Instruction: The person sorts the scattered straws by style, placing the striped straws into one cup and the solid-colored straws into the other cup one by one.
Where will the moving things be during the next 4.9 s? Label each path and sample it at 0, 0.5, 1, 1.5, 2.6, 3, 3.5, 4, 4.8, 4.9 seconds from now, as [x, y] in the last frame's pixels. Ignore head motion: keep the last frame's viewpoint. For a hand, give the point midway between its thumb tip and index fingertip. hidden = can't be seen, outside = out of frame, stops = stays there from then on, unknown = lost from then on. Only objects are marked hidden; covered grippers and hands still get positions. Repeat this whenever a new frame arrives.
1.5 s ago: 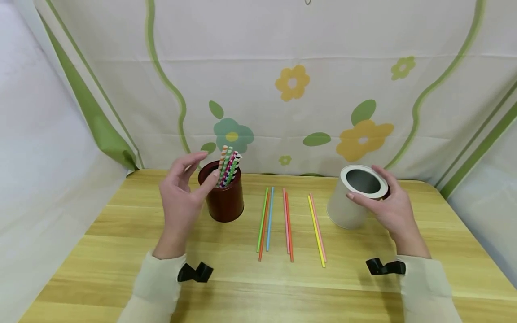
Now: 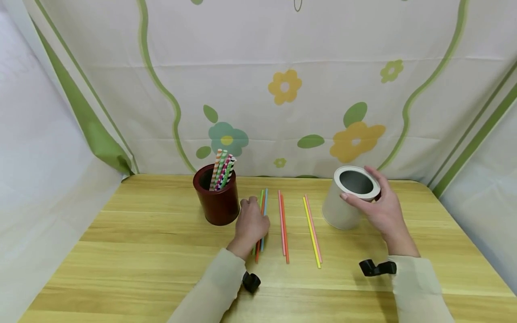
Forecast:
solid green straw: [259, 220] [262, 223] [261, 223] [262, 224] [277, 211] [281, 198] [292, 176] [308, 158] [332, 168] [334, 171]
left hand: [261, 210] [263, 218] [265, 217] [264, 216] [283, 200] [282, 187] [291, 169] [303, 150] [332, 163] [336, 167]

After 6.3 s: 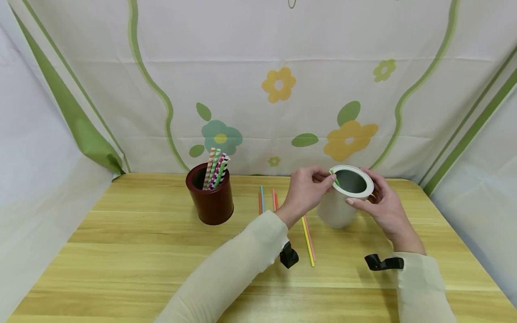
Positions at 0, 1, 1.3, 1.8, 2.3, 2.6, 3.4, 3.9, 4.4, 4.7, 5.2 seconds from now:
solid orange straw: [260, 204] [260, 204] [260, 204] [260, 204] [265, 227] [263, 225] [263, 225] [263, 225] [263, 224] [265, 221] [271, 212]
left hand: [337, 179] [315, 185] [289, 191] [267, 206] [263, 211] [262, 213] [263, 215] [264, 214] [265, 209] [267, 203] [272, 197]

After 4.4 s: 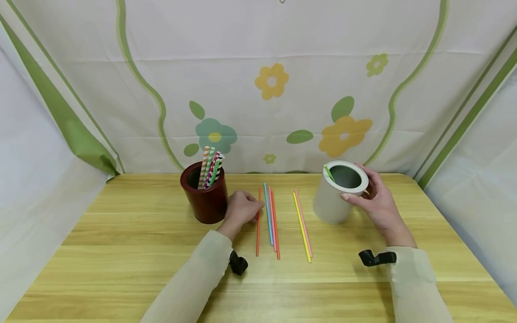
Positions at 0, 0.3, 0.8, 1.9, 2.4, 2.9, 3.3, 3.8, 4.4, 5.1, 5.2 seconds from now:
solid orange straw: [258, 222] [260, 218] [266, 209] [285, 161] [302, 159] [314, 167] [323, 173] [325, 173] stops
left hand: [261, 207] [263, 201] [268, 195] [280, 155] [296, 153] [310, 165] [320, 174] [324, 173] [325, 174] [319, 177] [317, 179]

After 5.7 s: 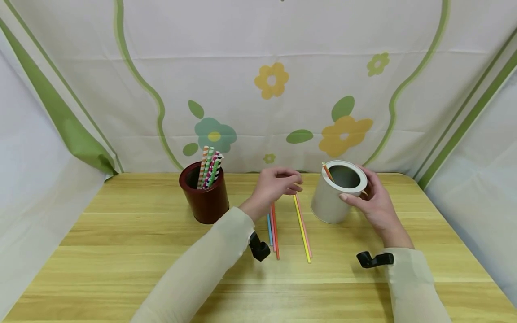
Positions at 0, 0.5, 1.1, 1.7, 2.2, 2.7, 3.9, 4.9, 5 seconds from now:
solid blue straw: [269, 224] [269, 224] [268, 214] [267, 213] [266, 213] [267, 212] [265, 201] [284, 173] [285, 168]
left hand: [302, 178] [274, 187] [267, 199] [267, 200] [265, 202] [265, 201] [266, 187] [282, 164] [283, 160]

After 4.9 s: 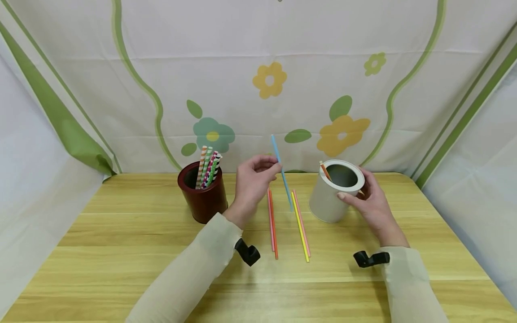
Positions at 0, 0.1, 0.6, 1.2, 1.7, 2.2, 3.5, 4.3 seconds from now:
solid blue straw: [282, 172] [283, 167] [289, 148] [308, 156] [318, 162] [321, 164] [326, 171] [326, 170]
left hand: [280, 164] [282, 160] [285, 144] [306, 151] [318, 161] [323, 166] [322, 166] [303, 175]

